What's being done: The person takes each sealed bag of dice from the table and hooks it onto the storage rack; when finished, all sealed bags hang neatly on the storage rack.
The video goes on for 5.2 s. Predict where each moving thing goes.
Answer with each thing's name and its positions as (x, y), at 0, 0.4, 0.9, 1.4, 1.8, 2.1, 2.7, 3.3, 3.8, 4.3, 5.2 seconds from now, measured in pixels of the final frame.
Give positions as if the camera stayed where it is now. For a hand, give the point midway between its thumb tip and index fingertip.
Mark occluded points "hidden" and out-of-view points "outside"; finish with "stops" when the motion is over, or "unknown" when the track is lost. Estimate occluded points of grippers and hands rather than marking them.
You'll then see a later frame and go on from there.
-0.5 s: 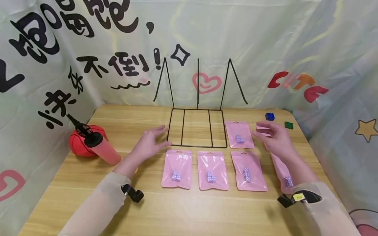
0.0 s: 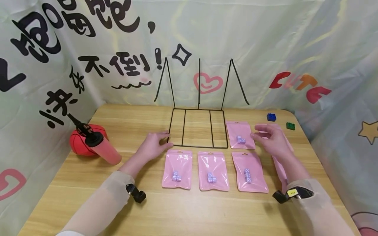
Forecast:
pink sealed bag of dice: (240, 135) (240, 135) (239, 135) (239, 136) (240, 134) (242, 133) (245, 128) (245, 126) (243, 127) (245, 122) (242, 109)
right hand: (257, 131) (255, 132) (253, 135) (254, 135) (254, 135) (256, 135) (260, 132) (260, 133) (258, 136) (260, 131) (256, 115)

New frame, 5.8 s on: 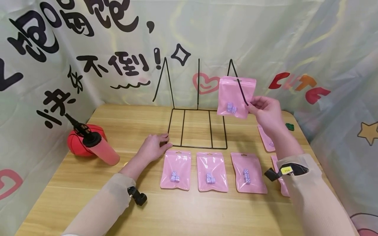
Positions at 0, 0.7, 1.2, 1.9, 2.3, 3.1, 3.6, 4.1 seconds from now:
pink sealed bag of dice: (268, 140) (268, 140) (268, 140) (268, 140) (268, 140) (273, 138) (273, 137) (276, 135)
right hand: (250, 103) (250, 97) (258, 103) (279, 124) (284, 132) (290, 137) (292, 136) (293, 136)

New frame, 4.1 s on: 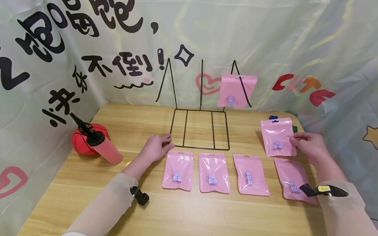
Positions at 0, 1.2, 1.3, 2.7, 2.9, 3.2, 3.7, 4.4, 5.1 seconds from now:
pink sealed bag of dice: (279, 137) (270, 129) (268, 129) (247, 124) (246, 123) (245, 122) (244, 117) (240, 108) (239, 104)
right hand: (296, 138) (285, 131) (284, 131) (264, 127) (262, 126) (260, 124) (258, 119) (255, 110) (255, 106)

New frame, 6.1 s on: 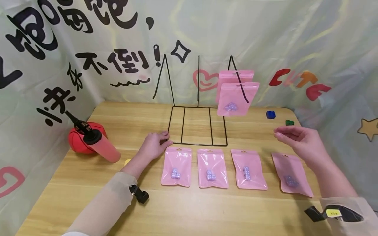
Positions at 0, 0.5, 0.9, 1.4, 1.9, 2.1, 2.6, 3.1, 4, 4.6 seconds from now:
pink sealed bag of dice: (291, 174) (291, 174) (291, 174) (287, 173) (285, 171) (285, 168) (281, 150) (265, 139) (226, 131) (207, 123)
right hand: (280, 133) (297, 152) (305, 160) (307, 169) (303, 166) (304, 162) (300, 147) (287, 137) (247, 130) (227, 122)

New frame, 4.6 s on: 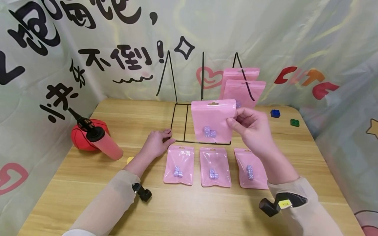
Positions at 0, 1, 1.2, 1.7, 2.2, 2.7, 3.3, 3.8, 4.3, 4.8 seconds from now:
pink sealed bag of dice: (213, 121) (202, 109) (203, 103) (202, 92) (202, 88) (204, 86) stops
right hand: (232, 121) (219, 109) (219, 103) (218, 94) (218, 90) (224, 99) (240, 123) (261, 140) (271, 155) (268, 162)

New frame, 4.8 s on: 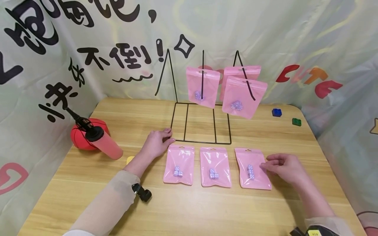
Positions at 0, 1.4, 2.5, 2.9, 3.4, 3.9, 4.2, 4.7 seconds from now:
pink sealed bag of dice: (253, 168) (249, 156) (213, 127) (204, 119) (203, 113) (203, 104) (203, 101) (203, 99)
right hand: (269, 162) (265, 155) (233, 126) (223, 118) (221, 113) (219, 104) (218, 102) (219, 101)

